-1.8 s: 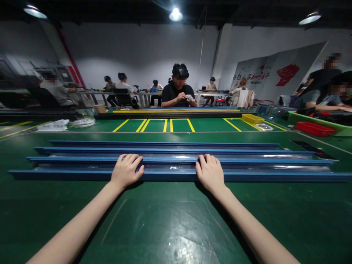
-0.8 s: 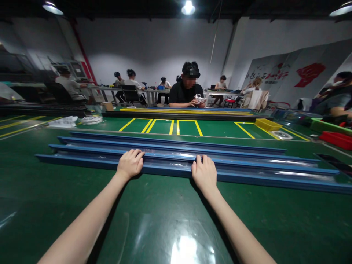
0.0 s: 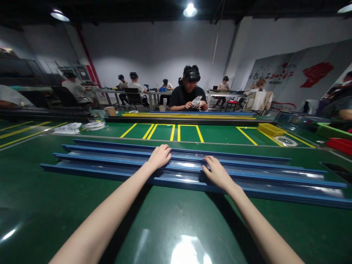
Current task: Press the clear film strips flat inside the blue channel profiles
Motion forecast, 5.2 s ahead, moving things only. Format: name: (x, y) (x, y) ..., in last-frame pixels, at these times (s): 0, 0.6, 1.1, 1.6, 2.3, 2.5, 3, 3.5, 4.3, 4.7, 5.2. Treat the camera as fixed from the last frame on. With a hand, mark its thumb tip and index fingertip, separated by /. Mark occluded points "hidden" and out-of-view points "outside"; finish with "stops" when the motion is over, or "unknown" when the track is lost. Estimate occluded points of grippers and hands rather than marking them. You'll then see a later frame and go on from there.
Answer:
blue channel profile: (173, 153) (175, 153) (175, 154) (178, 147) (163, 180) (160, 187) (152, 200) (121, 197) (103, 197) (96, 193) (95, 195)
left hand: (170, 153)/(171, 151) (182, 155)/(179, 148) (185, 152)/(179, 148) (180, 150)/(176, 141) (164, 190)/(162, 165) (161, 200)/(158, 174) (151, 209)/(150, 185) (134, 207)/(136, 185) (181, 203)/(182, 196) (169, 198)/(170, 190) (163, 196)/(165, 187)
right hand: (203, 166)/(201, 160) (195, 156)/(198, 149) (193, 153)/(199, 152) (192, 150)/(201, 145) (184, 196)/(197, 178) (181, 204)/(194, 183) (170, 217)/(184, 193) (217, 212)/(216, 196) (185, 199)/(189, 202) (202, 197)/(204, 200) (217, 199)/(217, 200)

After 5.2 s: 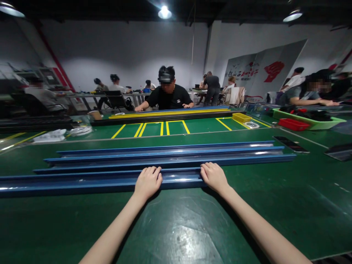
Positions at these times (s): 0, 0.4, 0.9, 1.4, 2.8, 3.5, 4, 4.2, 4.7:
left hand: (160, 174)/(161, 169) (160, 174)/(162, 169) (160, 182)/(163, 178) (180, 200)/(174, 194) (177, 196)/(174, 196) (178, 197)/(176, 198) (177, 196)/(177, 196) (176, 195)/(179, 194) (176, 193)/(175, 199)
right hand: (202, 168)/(202, 171) (201, 168)/(202, 170) (201, 171)/(200, 167) (202, 172)/(200, 167) (188, 193)/(191, 196) (189, 193)/(189, 194) (187, 193)/(188, 195) (186, 193)/(187, 196) (188, 190)/(192, 199)

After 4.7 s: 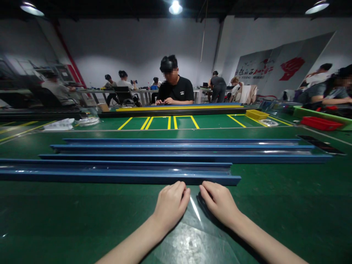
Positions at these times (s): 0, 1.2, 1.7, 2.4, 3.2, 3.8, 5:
clear film strip: (176, 207) (162, 183) (161, 180) (160, 174) (157, 172) (157, 171) (152, 172)
left hand: (187, 189)/(185, 197) (117, 154)/(113, 164) (113, 156)/(111, 163) (122, 156)/(119, 164) (142, 168)/(133, 154) (133, 165)/(123, 158) (177, 188)/(180, 173)
right hand: (201, 187)/(204, 198) (225, 172)/(231, 179) (217, 176)/(224, 181) (215, 164)/(224, 169) (212, 160)/(221, 164) (215, 152)/(221, 158) (204, 175)/(202, 165)

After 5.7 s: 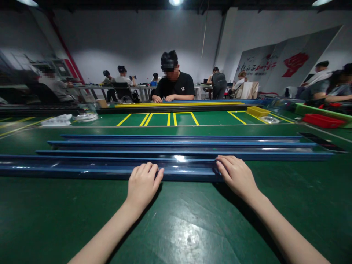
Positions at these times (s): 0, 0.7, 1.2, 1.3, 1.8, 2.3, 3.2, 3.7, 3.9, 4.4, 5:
left hand: (162, 171)/(158, 172) (171, 179)/(172, 171) (162, 172)/(159, 170) (167, 176)/(167, 168) (167, 175)/(165, 171) (169, 179)/(171, 170) (171, 181)/(172, 170) (164, 172)/(159, 173) (162, 172)/(159, 171) (169, 176)/(168, 171) (165, 175)/(165, 170)
right hand: (218, 164)/(215, 161) (213, 168)/(211, 163) (213, 168)/(211, 163) (213, 168)/(210, 164) (212, 169)/(210, 164) (213, 169)/(210, 164) (212, 169)/(210, 164) (213, 168)/(211, 164) (213, 169)/(211, 164) (213, 169)/(211, 164) (238, 154)/(232, 162)

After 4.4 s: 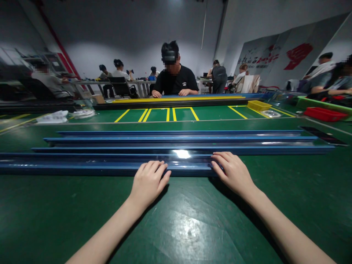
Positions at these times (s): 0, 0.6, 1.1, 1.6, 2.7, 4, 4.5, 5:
blue channel profile: (108, 165) (107, 166) (111, 166) (122, 164) (126, 162) stops
left hand: (169, 172)/(168, 167) (164, 171)/(165, 165) (186, 180)/(189, 168) (226, 180)/(224, 169) (222, 179)/(223, 166) (215, 174)/(212, 166) stops
right hand: (213, 163)/(211, 159) (239, 149)/(233, 156) (236, 147)/(234, 164) (231, 150)/(232, 167) (233, 158)/(236, 167) (232, 159)/(235, 165) stops

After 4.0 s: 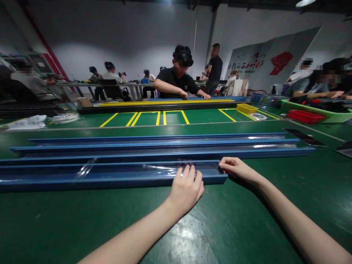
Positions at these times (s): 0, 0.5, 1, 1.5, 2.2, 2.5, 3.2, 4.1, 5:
clear film strip: (135, 171) (133, 172) (132, 172) (132, 173) (132, 173) (132, 173) (129, 173) stops

